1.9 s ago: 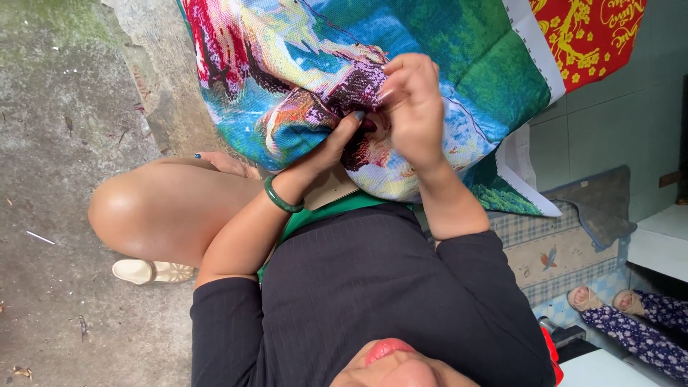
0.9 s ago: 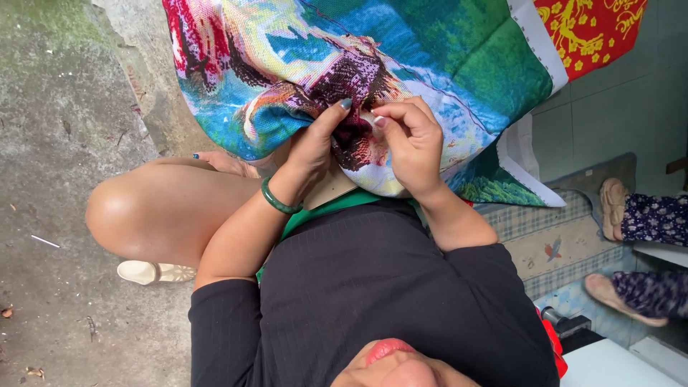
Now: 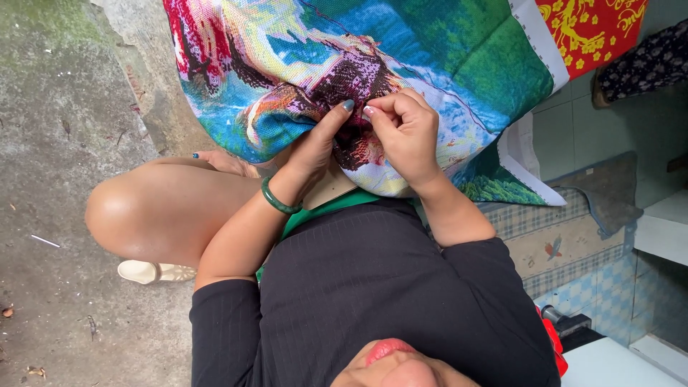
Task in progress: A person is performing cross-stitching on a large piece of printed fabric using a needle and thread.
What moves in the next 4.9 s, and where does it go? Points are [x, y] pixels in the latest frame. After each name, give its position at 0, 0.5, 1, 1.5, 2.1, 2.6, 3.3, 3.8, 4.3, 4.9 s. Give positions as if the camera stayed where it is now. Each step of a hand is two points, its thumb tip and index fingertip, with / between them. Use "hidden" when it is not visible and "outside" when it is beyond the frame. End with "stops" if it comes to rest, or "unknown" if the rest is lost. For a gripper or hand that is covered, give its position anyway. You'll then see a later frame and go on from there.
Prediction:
needle with dark red thread: [362, 108] [363, 104] [360, 108] [362, 108] [412, 83] [385, 109] [364, 109] [362, 108] [361, 111] [351, 106]
left hand: [357, 107]/[345, 91] [366, 106]/[357, 93] [367, 99]/[353, 89] [368, 104]/[354, 92] [348, 110]/[361, 101] [354, 97]/[351, 92] [365, 106]/[355, 93] [366, 103]/[359, 88] [367, 101]/[354, 89] [342, 112]/[359, 111]
right hand: [368, 109]/[368, 104] [367, 103]/[369, 104] [364, 102]/[369, 110] [366, 103]/[370, 114] [419, 81]/[425, 77] [397, 108]/[393, 106] [369, 111]/[372, 109] [368, 113]/[371, 110] [362, 108]/[369, 114] [361, 101]/[357, 103]

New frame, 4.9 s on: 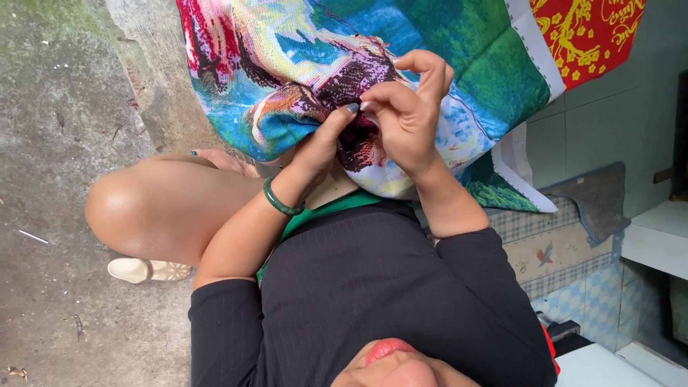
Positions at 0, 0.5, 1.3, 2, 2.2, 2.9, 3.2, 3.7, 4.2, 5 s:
needle with dark red thread: [360, 105] [407, 104] [370, 106] [367, 105] [369, 102] [378, 122] [422, 99] [385, 91] [373, 103] [370, 101]
left hand: [348, 112]/[365, 112] [362, 97]/[354, 91] [367, 111]/[361, 98] [380, 110]/[370, 96] [382, 107]/[368, 92] [367, 97]/[355, 91] [356, 98]/[357, 88] [353, 103]/[365, 101] [367, 103]/[353, 90] [370, 101]/[358, 88]
right hand: [370, 100]/[366, 103] [424, 98]/[416, 93] [377, 111]/[376, 104] [374, 103]/[372, 103] [376, 102]/[374, 103] [395, 120]/[391, 128] [453, 85]/[449, 87] [393, 93]/[390, 88] [381, 104]/[377, 104] [382, 99]/[377, 98]

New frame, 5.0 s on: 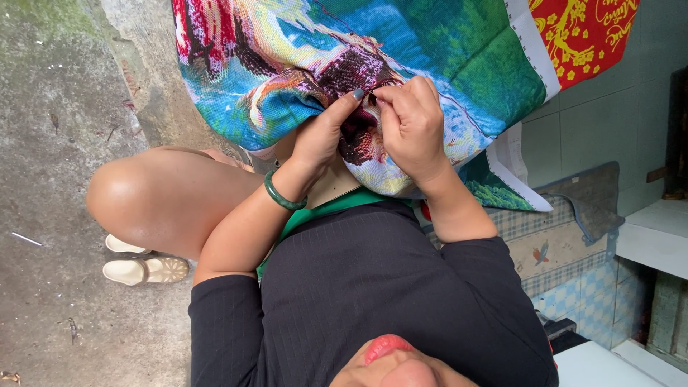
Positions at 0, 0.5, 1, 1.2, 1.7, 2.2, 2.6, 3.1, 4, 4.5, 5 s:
needle with dark red thread: [369, 96] [369, 94] [371, 99] [367, 94] [365, 103] [365, 107] [367, 103] [367, 101] [363, 98] [398, 45] [370, 117]
left hand: [368, 97]/[356, 85] [375, 94]/[360, 81] [370, 98]/[371, 93] [384, 95]/[367, 85] [381, 91]/[364, 81] [356, 93]/[367, 94] [353, 98]/[363, 93] [350, 98]/[360, 95] [353, 108]/[365, 99] [348, 107]/[364, 104] [359, 90]/[345, 83]
right hand: [381, 94]/[376, 93] [378, 94]/[373, 92] [379, 93]/[373, 93] [374, 96]/[373, 93] [367, 107]/[369, 99] [372, 109]/[374, 105] [378, 105]/[375, 102] [375, 106]/[374, 104] [370, 94]/[359, 78] [409, 33]/[403, 38] [385, 118]/[386, 116]

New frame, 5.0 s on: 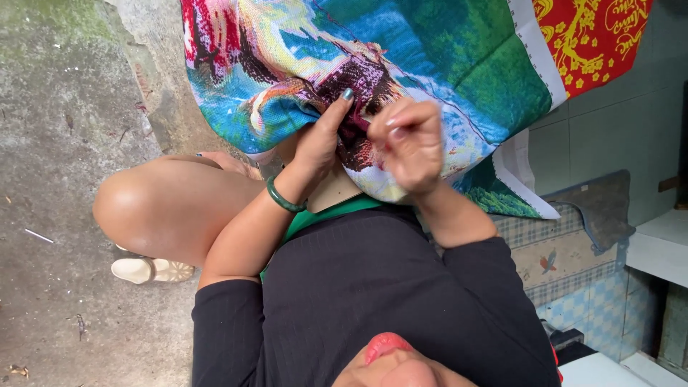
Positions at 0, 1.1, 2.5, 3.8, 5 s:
printed cross-stitch fabric: [372, 82] [375, 86] [372, 115] stops
needle with dark red thread: [376, 125] [371, 34] [355, 66] [332, 67] [339, 79]
left hand: [366, 98]/[353, 91] [362, 114]/[372, 103] [308, 144]/[304, 139] [328, 80]/[328, 69] [318, 85]/[324, 83]
right hand: [391, 125]/[391, 123] outside/[372, 2] [366, 64]/[366, 56] [334, 56]/[332, 60] [346, 72]/[349, 79]

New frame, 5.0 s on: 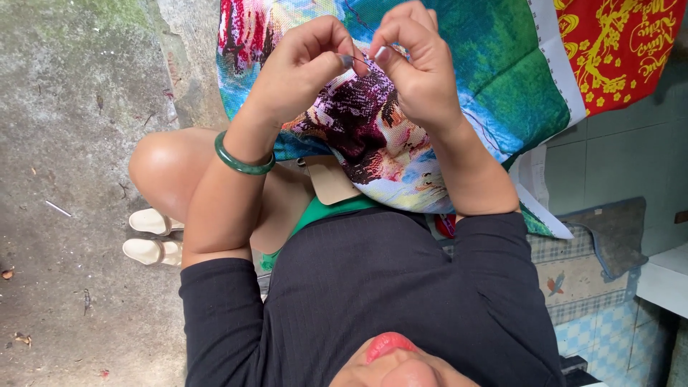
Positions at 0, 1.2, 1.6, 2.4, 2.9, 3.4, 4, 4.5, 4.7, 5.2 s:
needle with dark red thread: [362, 58] [340, 85] [341, 67] [361, 87] [370, 80] [356, 67] [354, 65] [364, 80] stops
left hand: [341, 63]/[347, 60] [363, 104]/[360, 60] [360, 102]/[361, 69] [350, 94]/[352, 84] [350, 91]/[355, 82] [351, 110]/[353, 91] [348, 105]/[341, 88] [344, 85]/[341, 66] [340, 82]/[348, 64] [341, 81]/[340, 53]
right hand: [370, 53]/[372, 59] [348, 79]/[342, 81] [351, 59]/[340, 60] [386, 78]/[382, 78] [384, 73]/[382, 74] [366, 52]/[363, 59] [369, 50]/[364, 56] [374, 72]/[371, 74] stops

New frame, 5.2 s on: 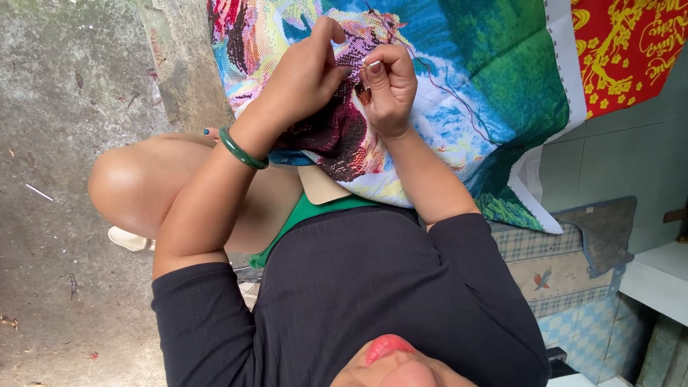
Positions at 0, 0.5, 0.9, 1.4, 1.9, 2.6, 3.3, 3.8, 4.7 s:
needle with dark red thread: [360, 68] [350, 69] [349, 65] [347, 50] [356, 62] [376, 55] [363, 58] [358, 51] [340, 22]
left hand: [340, 70]/[340, 40] [329, 79]/[332, 77] [328, 83]/[326, 83] [322, 49]/[323, 51] [321, 66]/[332, 70] [339, 80]/[340, 75] [351, 80]/[346, 76] [315, 42]/[314, 40] [300, 33]/[314, 19]
right hand: [370, 63]/[368, 62] [368, 62]/[363, 61] [362, 60]/[358, 60] [371, 52]/[366, 54] [381, 57]/[376, 55] [391, 47]/[386, 51] [373, 52]/[371, 55] [359, 50]/[355, 53] outside

